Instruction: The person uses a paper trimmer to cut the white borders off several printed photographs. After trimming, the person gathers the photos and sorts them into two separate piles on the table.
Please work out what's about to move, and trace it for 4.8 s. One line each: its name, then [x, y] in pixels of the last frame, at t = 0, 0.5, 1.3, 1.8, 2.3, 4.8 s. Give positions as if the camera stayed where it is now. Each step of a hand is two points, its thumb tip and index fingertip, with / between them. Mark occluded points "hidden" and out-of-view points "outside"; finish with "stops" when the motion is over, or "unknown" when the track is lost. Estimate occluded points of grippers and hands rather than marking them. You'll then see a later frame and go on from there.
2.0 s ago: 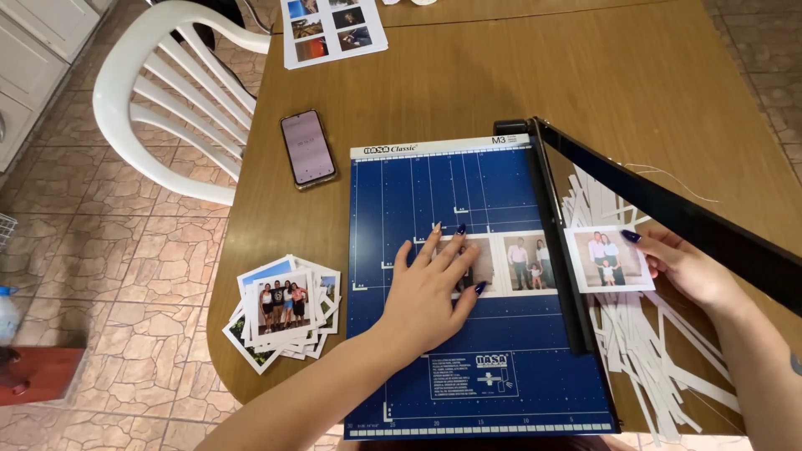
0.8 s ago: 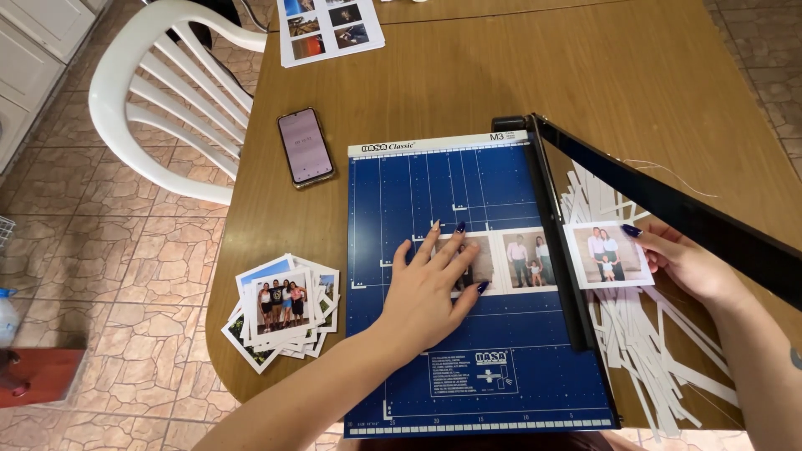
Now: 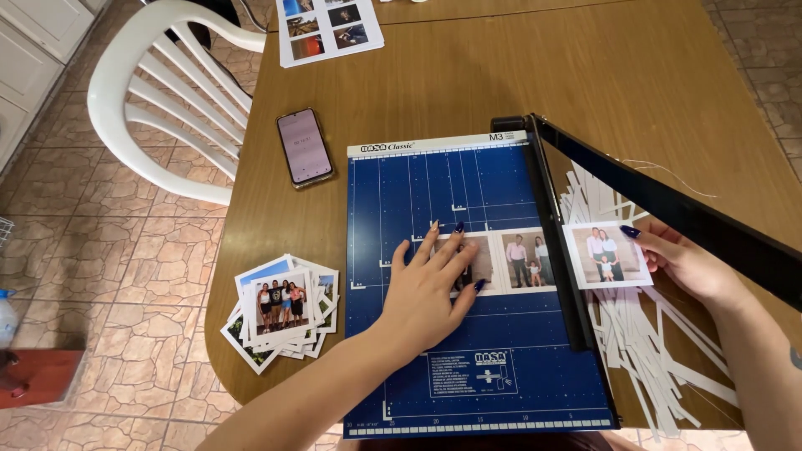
printed photo strip, trimmed to one photo: [540, 259] [540, 259] [540, 260] [537, 261] [529, 261] [510, 265]

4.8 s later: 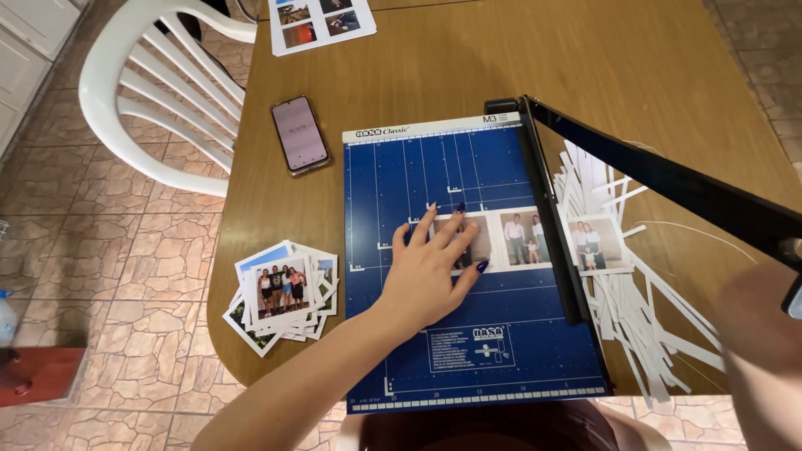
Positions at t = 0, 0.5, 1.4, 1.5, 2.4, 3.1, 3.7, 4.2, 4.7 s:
black trimmer blade arm: [667, 179] [667, 179] [667, 179] [667, 179] [667, 179] [667, 179] [667, 179] [606, 244] [588, 252]
right hand: outside [574, 230]/[564, 224] [574, 229]/[564, 225] [575, 229]/[563, 224] [574, 229]/[563, 224] [582, 231]/[570, 216] unknown

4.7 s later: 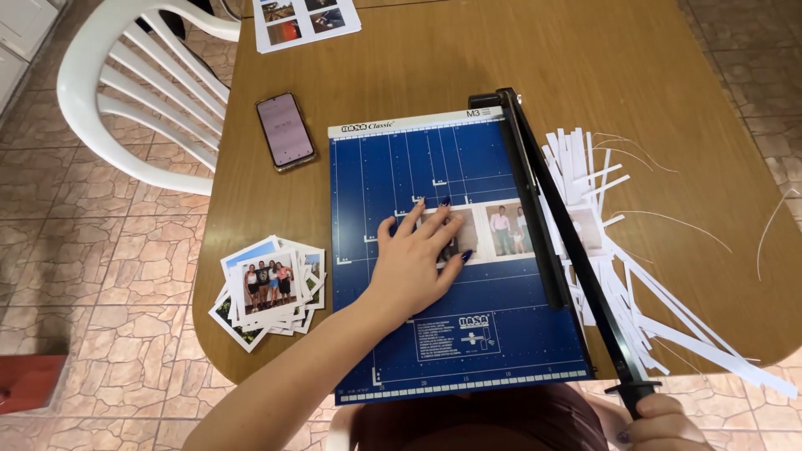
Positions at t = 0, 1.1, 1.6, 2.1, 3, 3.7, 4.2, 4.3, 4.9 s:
black trimmer blade arm: [571, 243] [595, 236] [649, 166] stops
printed photo strip, trimmed to one photo: [489, 232] [491, 232] [490, 231] [517, 226] [553, 226] stops
left hand: [461, 255]/[462, 220] [462, 256]/[464, 219] [458, 259]/[457, 218] [474, 252]/[476, 213] [497, 252]/[496, 209] stops
right hand: [639, 449]/outside outside unknown

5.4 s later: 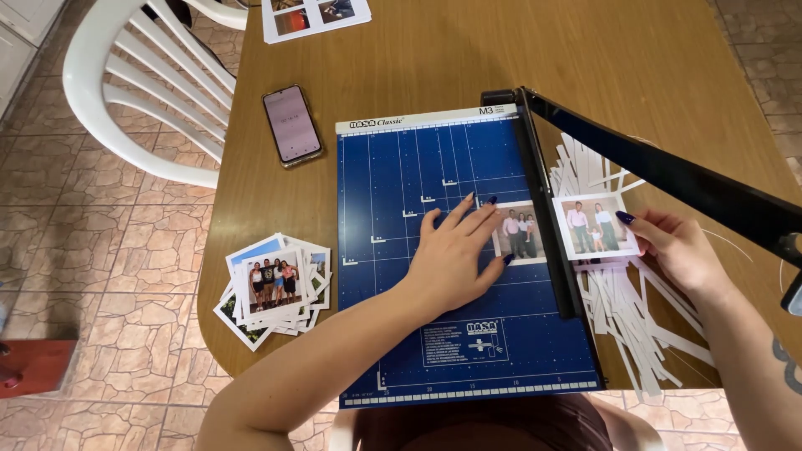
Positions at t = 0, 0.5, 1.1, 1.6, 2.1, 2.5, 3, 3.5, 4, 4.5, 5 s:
black trimmer blade arm: [664, 172] [664, 172] [664, 172] [664, 172] [634, 211] [593, 237] [591, 240] [588, 241] [583, 238] [577, 241] [577, 240]
right hand: [629, 221]/[621, 236] [629, 221]/[622, 237] [640, 218]/[628, 219] unknown

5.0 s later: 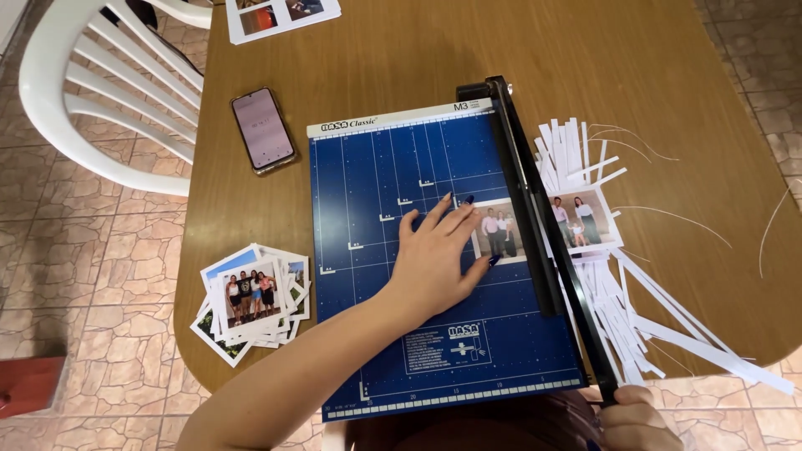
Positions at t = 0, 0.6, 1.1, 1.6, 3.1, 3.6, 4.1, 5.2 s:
black trimmer blade arm: [558, 238] [553, 240] [627, 195] hidden [641, 174] stops
printed photo strip, trimmed to one photo: [540, 228] [505, 232] stops
right hand: [612, 441]/[595, 449] [589, 439]/outside [770, 371]/[755, 402] unknown

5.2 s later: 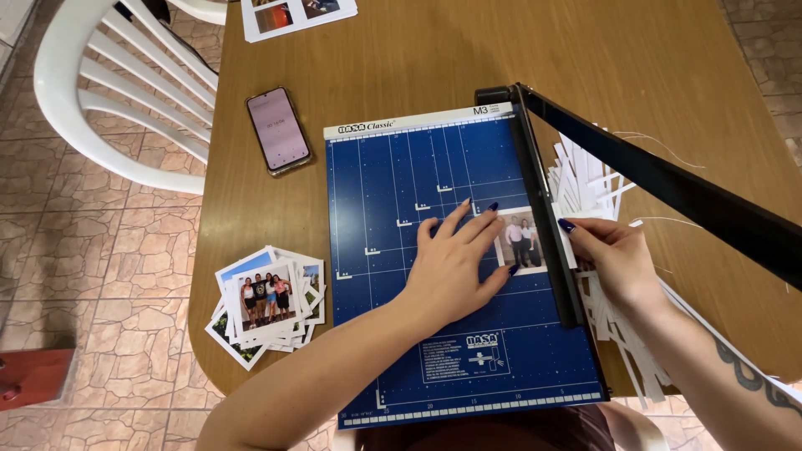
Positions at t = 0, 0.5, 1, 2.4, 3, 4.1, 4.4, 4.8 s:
black trimmer blade arm: [664, 182] [664, 182] [622, 220] [570, 244] [566, 247] [665, 167] [670, 172] [670, 165]
printed photo strip, trimmed to one photo: [526, 239] [526, 240] [522, 240] [520, 240] [522, 243] [518, 244] [469, 255] [351, 260]
left hand: [505, 267]/[500, 223] [507, 266]/[504, 220] [506, 265]/[500, 219] [505, 268]/[502, 220] [506, 268]/[503, 220] [502, 268]/[503, 220] [445, 276]/[452, 232] [340, 285]/[315, 248]
right hand: [561, 230]/[560, 225] [727, 196]/[754, 190] [756, 427]/[751, 418] [597, 442]/outside [592, 445]/outside outside outside [690, 278]/[700, 272]

